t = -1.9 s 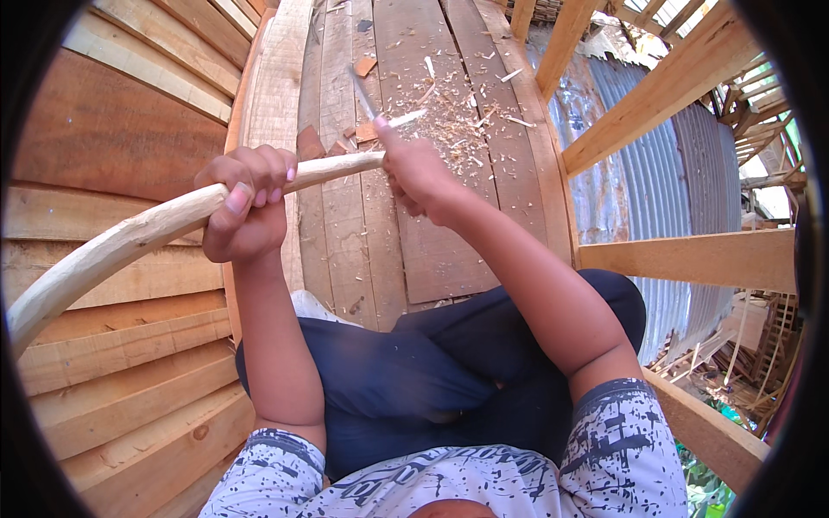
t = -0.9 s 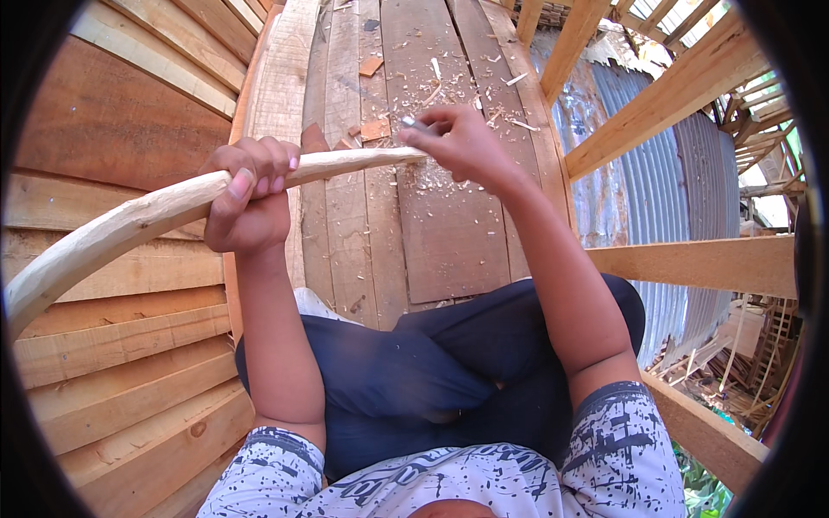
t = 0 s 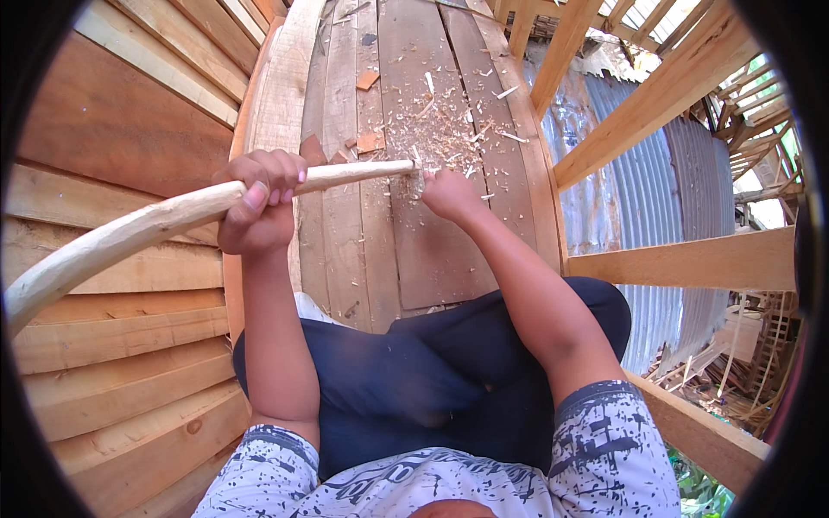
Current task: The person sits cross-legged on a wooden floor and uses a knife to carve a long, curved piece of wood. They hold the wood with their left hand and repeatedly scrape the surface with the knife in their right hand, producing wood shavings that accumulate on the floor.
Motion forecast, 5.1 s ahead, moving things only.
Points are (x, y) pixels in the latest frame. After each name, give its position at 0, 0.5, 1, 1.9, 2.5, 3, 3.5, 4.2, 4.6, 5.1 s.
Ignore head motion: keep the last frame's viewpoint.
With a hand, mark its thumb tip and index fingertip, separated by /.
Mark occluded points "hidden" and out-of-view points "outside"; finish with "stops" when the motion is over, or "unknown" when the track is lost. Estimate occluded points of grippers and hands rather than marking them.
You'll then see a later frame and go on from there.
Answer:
long curved pale wooden stick: (201, 206) (194, 211) (201, 205) (184, 210) (192, 196) (197, 206) (198, 206) (200, 206) (196, 210) (200, 196)
carving knife: (420, 172) (365, 171) (376, 153) (361, 166) (402, 165) (372, 166) (386, 169) (414, 170) (377, 171) (409, 166)
left hand: (252, 199)/(253, 202) (239, 198)/(243, 202) (249, 196)/(249, 198) (242, 185)/(245, 191) (242, 172)/(244, 179) (245, 195)/(245, 200) unknown
right hand: (413, 175)/(424, 191) (380, 171)/(394, 192) (389, 168)/(398, 192) (379, 169)/(390, 186) (404, 169)/(410, 187) (383, 169)/(396, 187) (388, 173)/(403, 189) (416, 175)/(425, 189) (389, 177)/(403, 193) (405, 171)/(412, 187)

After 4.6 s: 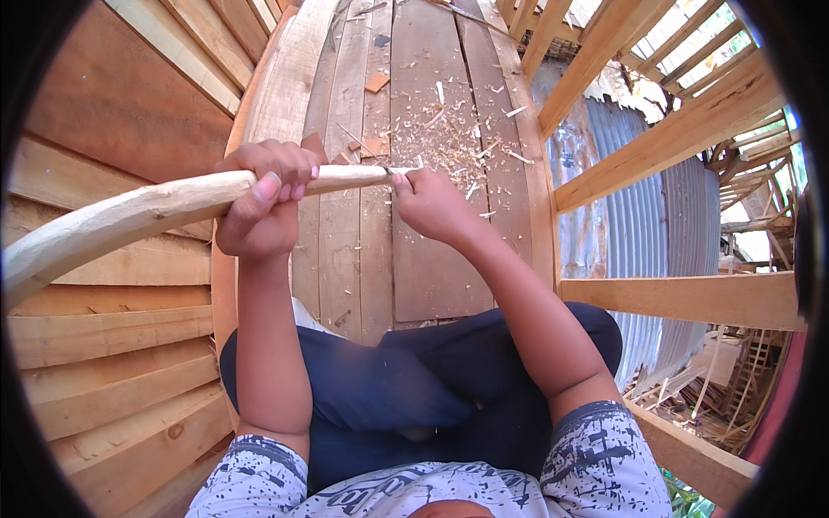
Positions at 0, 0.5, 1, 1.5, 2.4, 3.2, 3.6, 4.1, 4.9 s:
long curved pale wooden stick: (205, 196) (210, 180) (212, 179) (208, 184) (209, 178) (216, 185) (222, 186) (222, 199) (219, 201)
carving knife: (391, 174) (423, 173) (413, 170) (389, 166) (419, 172) (385, 165) (414, 169) (413, 176) (407, 174)
left hand: (263, 191)/(262, 193) (261, 172)/(260, 176) (264, 172)/(263, 175) (254, 168)/(254, 173) (256, 161)/(256, 169) (265, 168)/(271, 177) (270, 185)/(270, 190) (276, 203)/(275, 205) (278, 200)/(277, 203)
right hand: (404, 182)/(414, 200) (419, 177)/(423, 194) (417, 177)/(422, 197) (406, 174)/(411, 192) (422, 185)/(426, 200) (405, 175)/(411, 191) (417, 176)/(424, 193) stops

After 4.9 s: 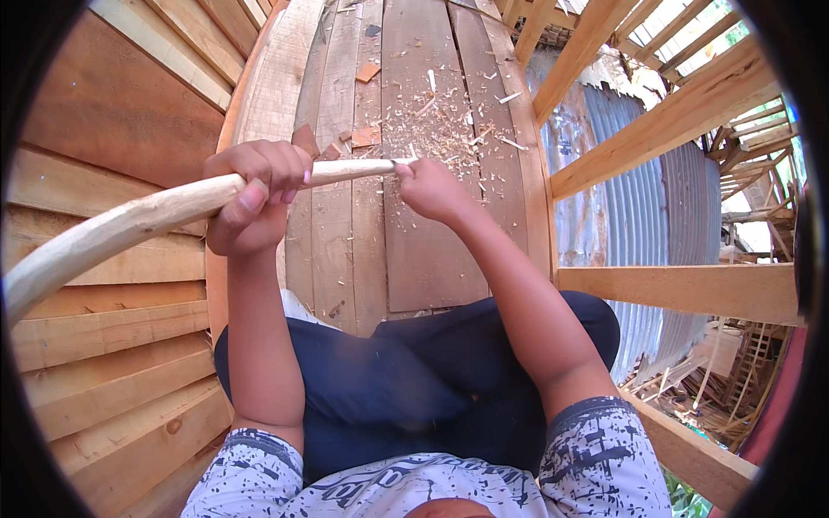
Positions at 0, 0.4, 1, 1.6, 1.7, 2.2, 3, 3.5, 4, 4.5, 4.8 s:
long curved pale wooden stick: (201, 198) (193, 173) (193, 182) (190, 183) (193, 178) (189, 183) (191, 189) (193, 178) (191, 183) (197, 188) (192, 175)
carving knife: (395, 164) (420, 167) (387, 158) (388, 160) (403, 158) (382, 158) (388, 162) (406, 164) (409, 167) (402, 164) (413, 165)
left hand: (256, 195)/(257, 198) (239, 156)/(246, 161) (242, 163)/(247, 168) (239, 161)/(246, 164) (243, 158)/(250, 162) (236, 162)/(242, 167) (235, 171)/(238, 176) (237, 160)/(244, 166) (238, 165)/(242, 172) (248, 174)/(248, 182) (235, 154)/(244, 161)

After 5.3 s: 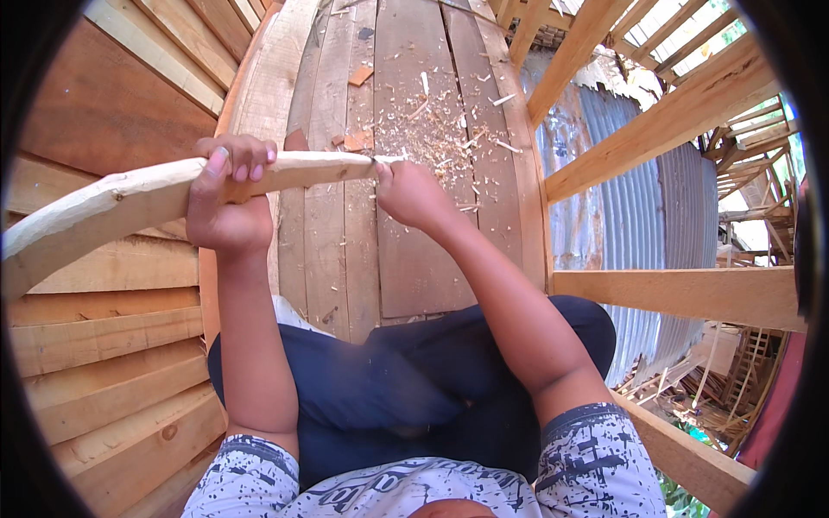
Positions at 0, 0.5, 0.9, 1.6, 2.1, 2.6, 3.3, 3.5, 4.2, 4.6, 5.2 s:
carving knife: (376, 162) (411, 166) (406, 168) (404, 169) (396, 163) (381, 159) (368, 158) (397, 163) (391, 164) (401, 167) (402, 168)
left hand: (217, 159)/(223, 174) (220, 150)/(227, 163) (222, 152)/(232, 161) (220, 151)/(225, 166) (220, 150)/(229, 165) (216, 144)/(226, 159) (219, 149)/(227, 163) (223, 150)/(228, 167) (221, 148)/(231, 157) stops
right hand: (394, 177)/(403, 191) (410, 177)/(417, 191) (411, 180)/(420, 191) (401, 174)/(410, 194) (398, 172)/(407, 191) (379, 164)/(387, 183) (381, 164)/(388, 184) (388, 166)/(395, 185) (392, 174)/(398, 190) (408, 178)/(418, 185) (412, 176)/(424, 185)

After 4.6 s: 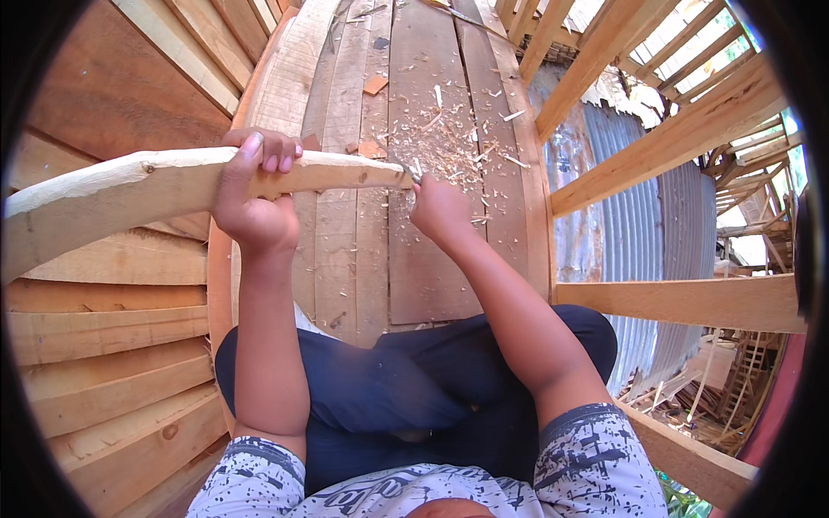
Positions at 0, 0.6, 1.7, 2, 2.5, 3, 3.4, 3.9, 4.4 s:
long curved pale wooden stick: (201, 180) (200, 183) (203, 184) (204, 192) (205, 200) (199, 196) (196, 199) (208, 192) (208, 200)
carving knife: (411, 177) (411, 178) (381, 156) (388, 165) (411, 183) (410, 182) (392, 171) (410, 167) (397, 183)
left hand: (248, 141)/(255, 161) (251, 143)/(256, 160) (254, 155)/(257, 170) (265, 184)/(267, 189) (268, 194)/(269, 200) (277, 191)/(283, 197) (272, 195)/(277, 200) (272, 188)/(274, 195) (266, 196)/(267, 202)
right hand: (418, 188)/(426, 195) (421, 186)/(432, 196) (405, 177)/(407, 182) (415, 185)/(420, 200) (417, 191)/(424, 203) (422, 191)/(428, 202) (420, 192)/(430, 202) (425, 190)/(435, 201) (415, 196)/(425, 202)

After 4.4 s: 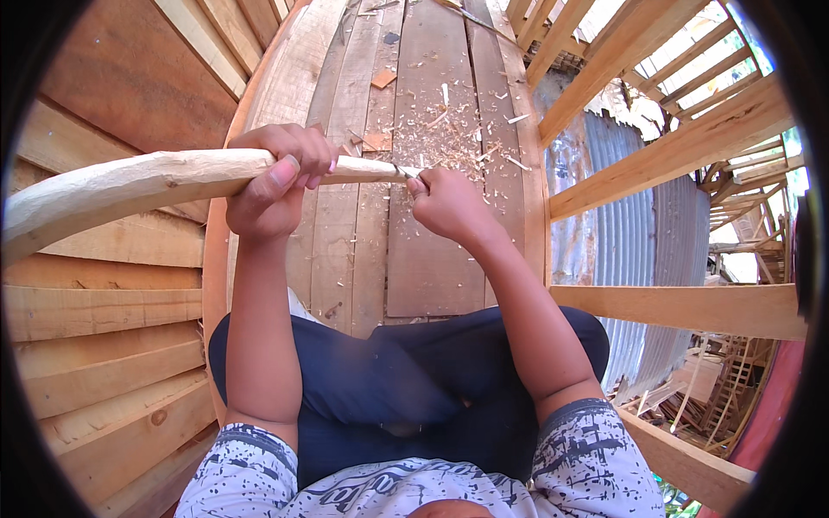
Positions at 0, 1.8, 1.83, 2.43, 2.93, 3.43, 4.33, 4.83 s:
long curved pale wooden stick: (223, 172) (194, 162) (191, 162) (166, 152) (152, 162) (160, 162) stops
carving knife: (404, 175) (404, 155) (401, 157) (405, 209) (402, 188) (449, 181) (470, 218) (495, 215)
left hand: (285, 173)/(283, 180) (297, 107)/(263, 43) (290, 110)/(262, 43) (248, 97)/(227, 93) (215, 104)/(196, 103) (218, 108)/(200, 112) (221, 112)/(204, 114) (223, 113)/(209, 111)
right hand: (421, 189)/(430, 196) (408, 166)/(411, 179) (405, 168)/(408, 182) (431, 213)/(426, 204) (423, 205)/(420, 195) (475, 193)/(474, 180) (495, 216)/(489, 201) (521, 213)/(518, 199)

